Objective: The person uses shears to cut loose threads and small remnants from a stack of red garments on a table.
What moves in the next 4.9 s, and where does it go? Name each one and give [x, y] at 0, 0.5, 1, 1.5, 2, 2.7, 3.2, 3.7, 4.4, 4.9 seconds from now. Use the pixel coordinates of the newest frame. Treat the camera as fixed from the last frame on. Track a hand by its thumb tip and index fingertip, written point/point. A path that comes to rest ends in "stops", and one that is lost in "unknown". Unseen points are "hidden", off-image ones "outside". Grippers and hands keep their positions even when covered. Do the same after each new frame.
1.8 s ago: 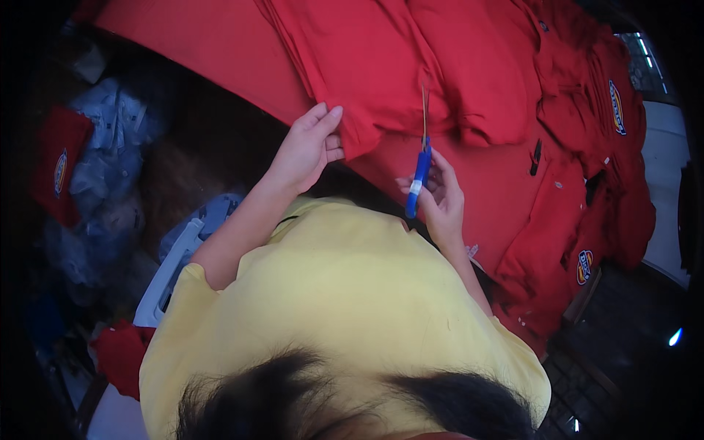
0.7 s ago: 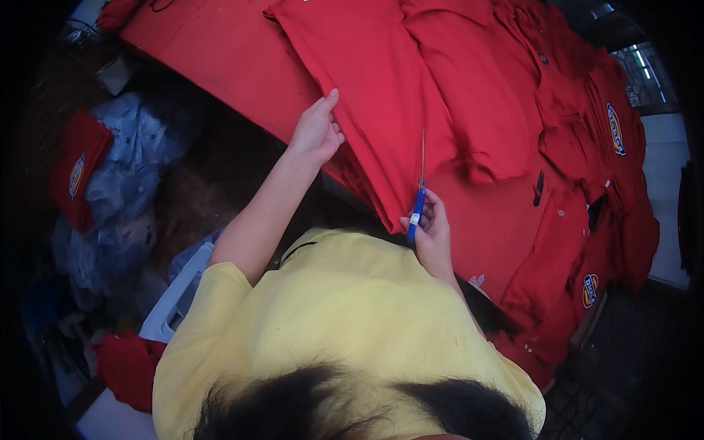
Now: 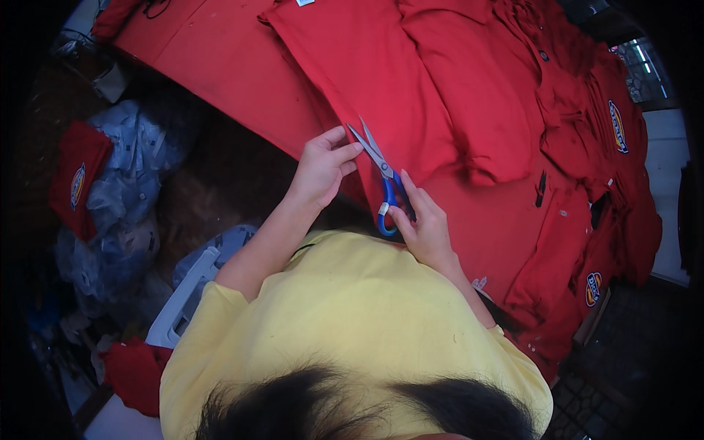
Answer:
blue-handled shears: [386, 173] [391, 176] [389, 164] [389, 147] [385, 128] [368, 111] [365, 103] [360, 98] [352, 86] [369, 65]
red T-shirt: [372, 90] [373, 85] [370, 79] [373, 68] [374, 59] [371, 49] [369, 46] [364, 44] stops
left hand: [359, 143]/[364, 126] [365, 145]/[366, 122] [359, 128]/[361, 103] [356, 109]/[359, 85] [353, 97]/[353, 72] [340, 79]/[341, 56] [341, 82]/[337, 55] [335, 75]/[331, 48] [326, 64]/[324, 41] [331, 65]/[327, 46]
right hand: [392, 210]/[406, 172] [398, 210]/[404, 178] [399, 200]/[398, 172] [399, 180]/[398, 152] [396, 161]/[394, 135] [380, 139]/[381, 108] [377, 132]/[375, 108] [375, 123]/[369, 103] [367, 108]/[364, 81] [373, 92]/[373, 71]

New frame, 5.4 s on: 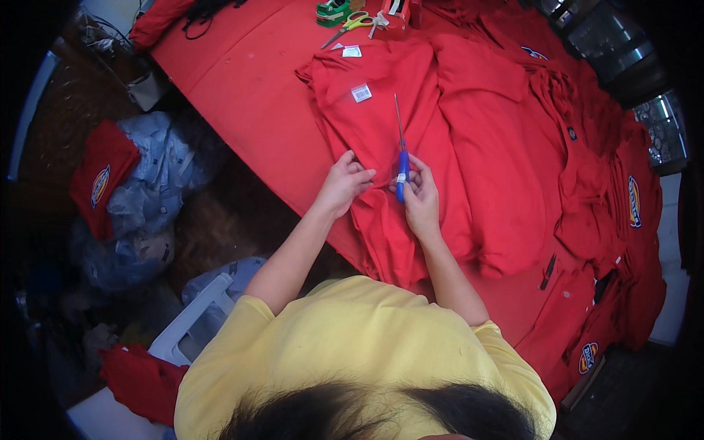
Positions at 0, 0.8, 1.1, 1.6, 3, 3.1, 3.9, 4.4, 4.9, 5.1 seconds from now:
blue-handled shears: [403, 151] [395, 262] [370, 278] [598, 229] [420, 258] [391, 268] [554, 168] [563, 270] [416, 245] [417, 249]
red T-shirt: [385, 145] [394, 186] [390, 194] [514, 135] [495, 194] [495, 194] hidden hidden hidden hidden
red T-shirt: hidden hidden hidden [401, 167] [396, 182] [396, 163] [453, 129] [494, 159] stops
red T-shirt: hidden hidden hidden hidden hidden hidden [388, 195] [388, 195] [398, 176] [397, 175]
left hand: [372, 169]/[366, 153] [403, 186]/[400, 145] [299, 152]/[265, 133] [378, 243]/[357, 205] [369, 279]/[365, 269] [373, 271]/[367, 265] [363, 237]/[363, 240] [376, 256]/[363, 257] [379, 288]/[371, 289] [378, 278]/[366, 276]
right hand: [401, 181]/[407, 157] [406, 287]/[411, 246] [390, 286]/[378, 262] [601, 218]/[597, 206] [410, 284]/[424, 255] [399, 291]/[405, 259] [545, 173]/[544, 158] [548, 264]/[560, 260] [411, 271]/[419, 245] [410, 280]/[418, 248]

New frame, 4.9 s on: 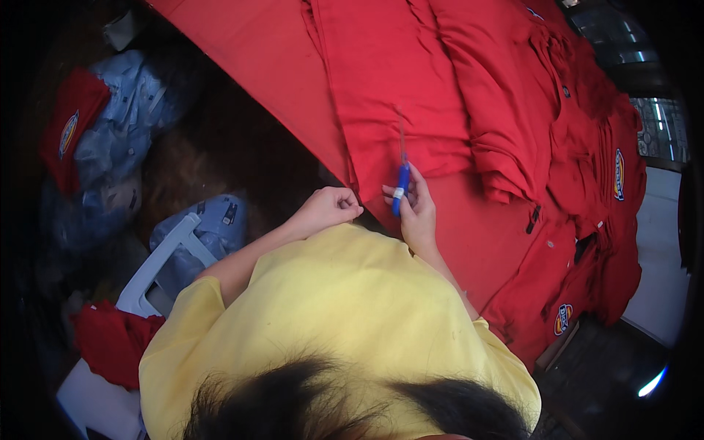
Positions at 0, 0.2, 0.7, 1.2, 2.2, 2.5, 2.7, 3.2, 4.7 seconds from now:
blue-handled shears: [405, 164] [406, 167] [377, 173] [550, 217] [407, 159] [400, 174] [383, 177] [383, 163] [392, 107]
red T-shirt: [391, 88] [390, 86] [390, 80] [494, 88] [497, 107] stops
red T-shirt: hidden hidden hidden [389, 76] [388, 99] [396, 93] [395, 88] [395, 84] [401, 60]
left hand: [363, 209]/[352, 211] [361, 197]/[348, 196] [364, 206]/[358, 211] [358, 164]/[340, 163] [349, 122]/[332, 128] [349, 120]/[350, 115] [354, 121]/[360, 111] [368, 129]/[373, 108] [377, 95]/[384, 63]
right hand: [398, 192]/[408, 165] [398, 200]/[408, 166] [384, 193]/[383, 154] [552, 210]/[552, 206] [399, 189]/[408, 163] [392, 201]/[405, 172] [380, 212]/[398, 178] [382, 195]/[390, 168] [399, 143]/[399, 117]

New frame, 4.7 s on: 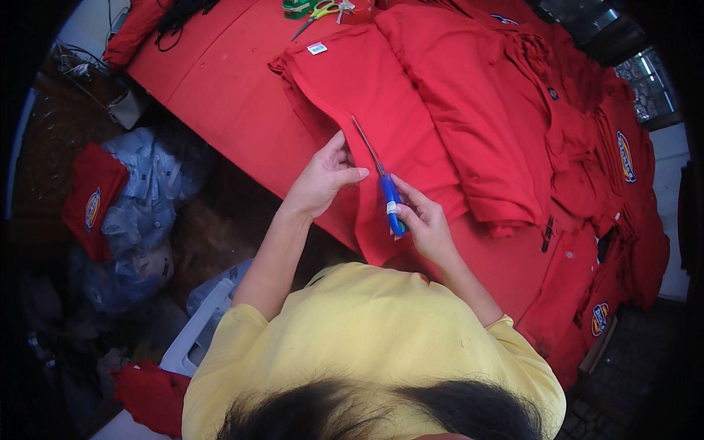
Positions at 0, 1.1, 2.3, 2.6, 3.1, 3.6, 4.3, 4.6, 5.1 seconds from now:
blue-handled shears: [383, 174] [374, 152] [579, 152] [547, 231] [426, 215] [428, 231] [433, 227] [403, 218] [401, 209]
red T-shirt: [380, 130] [376, 129] [455, 97] [475, 124] stops
red T-shirt: hidden hidden [362, 176] [362, 176] [385, 190] [386, 190] [383, 171] [386, 162] [389, 156]
left hand: [364, 169]/[367, 133] [351, 142]/[348, 111] [287, 195]/[281, 190] [367, 208]/[352, 205] [374, 247]/[373, 246] [377, 233]/[383, 220] [362, 170]/[368, 162] [368, 182]/[371, 166] [375, 182]/[373, 161]
right hand: [394, 208]/[392, 180] [391, 178]/[380, 158] [560, 146]/[557, 137] [543, 227]/[545, 224] [424, 242]/[432, 216] [416, 263]/[428, 233] [427, 256]/[438, 230] [409, 249]/[418, 219] [408, 239]/[412, 209]

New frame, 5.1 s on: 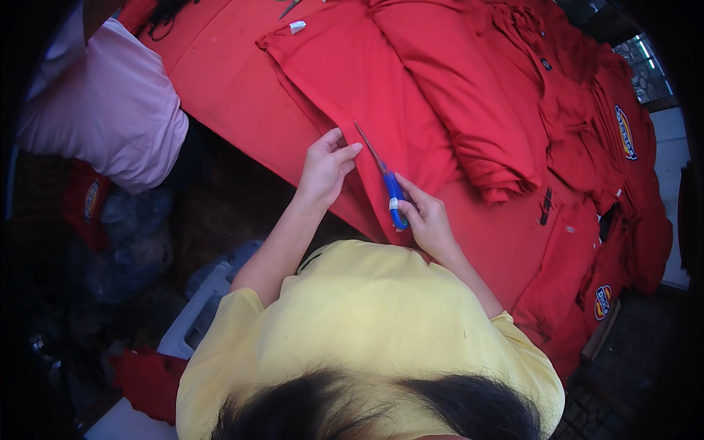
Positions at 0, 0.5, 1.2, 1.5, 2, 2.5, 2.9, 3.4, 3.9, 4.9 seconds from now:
blue-handled shears: [387, 174] [383, 156] [376, 142] [374, 140] [365, 134] [360, 127] [356, 121] [352, 114] [350, 111] [383, 189]
red T-shirt: [363, 110] [362, 98] [362, 93] [361, 93] [362, 93] [361, 94] [359, 92] [357, 91] [358, 93] [362, 107]
left hand: [358, 146]/[357, 126] [351, 129]/[350, 103] [352, 124]/[350, 93] [351, 125]/[347, 94] [338, 109]/[338, 86] [332, 102]/[332, 80] [325, 94]/[324, 73] [331, 101]/[324, 73] [333, 107]/[325, 77] [338, 142]/[319, 106]
right hand: [395, 204]/[399, 175] [391, 186]/[391, 160] [384, 170]/[387, 138] [386, 168]/[385, 139] [377, 158]/[377, 128] [370, 152]/[371, 123] [369, 145]/[365, 122] [366, 136]/[359, 118] [364, 133]/[358, 116] [396, 219]/[390, 179]

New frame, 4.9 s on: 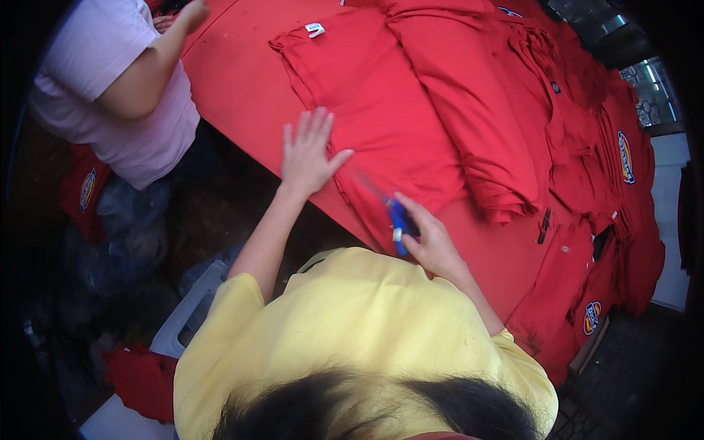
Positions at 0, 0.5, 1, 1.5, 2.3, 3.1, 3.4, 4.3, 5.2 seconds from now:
blue-handled shears: [391, 205] [584, 161] [575, 220] [419, 196] [577, 174] [413, 206] [407, 216] [403, 228] [397, 232]
red T-shirt: [374, 119] [479, 102] [482, 124] [482, 124] hidden hidden hidden hidden hidden
red T-shirt: hidden [378, 138] [378, 110] [373, 132] [475, 104] [491, 149] stops
red T-shirt: hidden hidden hidden hidden [369, 135] [372, 136] [375, 141] [367, 114] [374, 111]
left hand: [347, 152]/[330, 114] [281, 161]/[258, 143] [373, 198]/[355, 197] [379, 258]/[372, 257] [326, 187]/[325, 187] [354, 233]/[349, 230] [352, 181]/[340, 175] [357, 168]/[364, 159] [373, 185]/[380, 171]
right hand: [401, 235]/[399, 196] [567, 153]/[566, 141] [552, 210]/[564, 205] [418, 222]/[425, 198] [568, 168]/[569, 159] [409, 239]/[416, 209] [407, 245]/[411, 219] [400, 258]/[410, 225] [395, 265]/[411, 231]

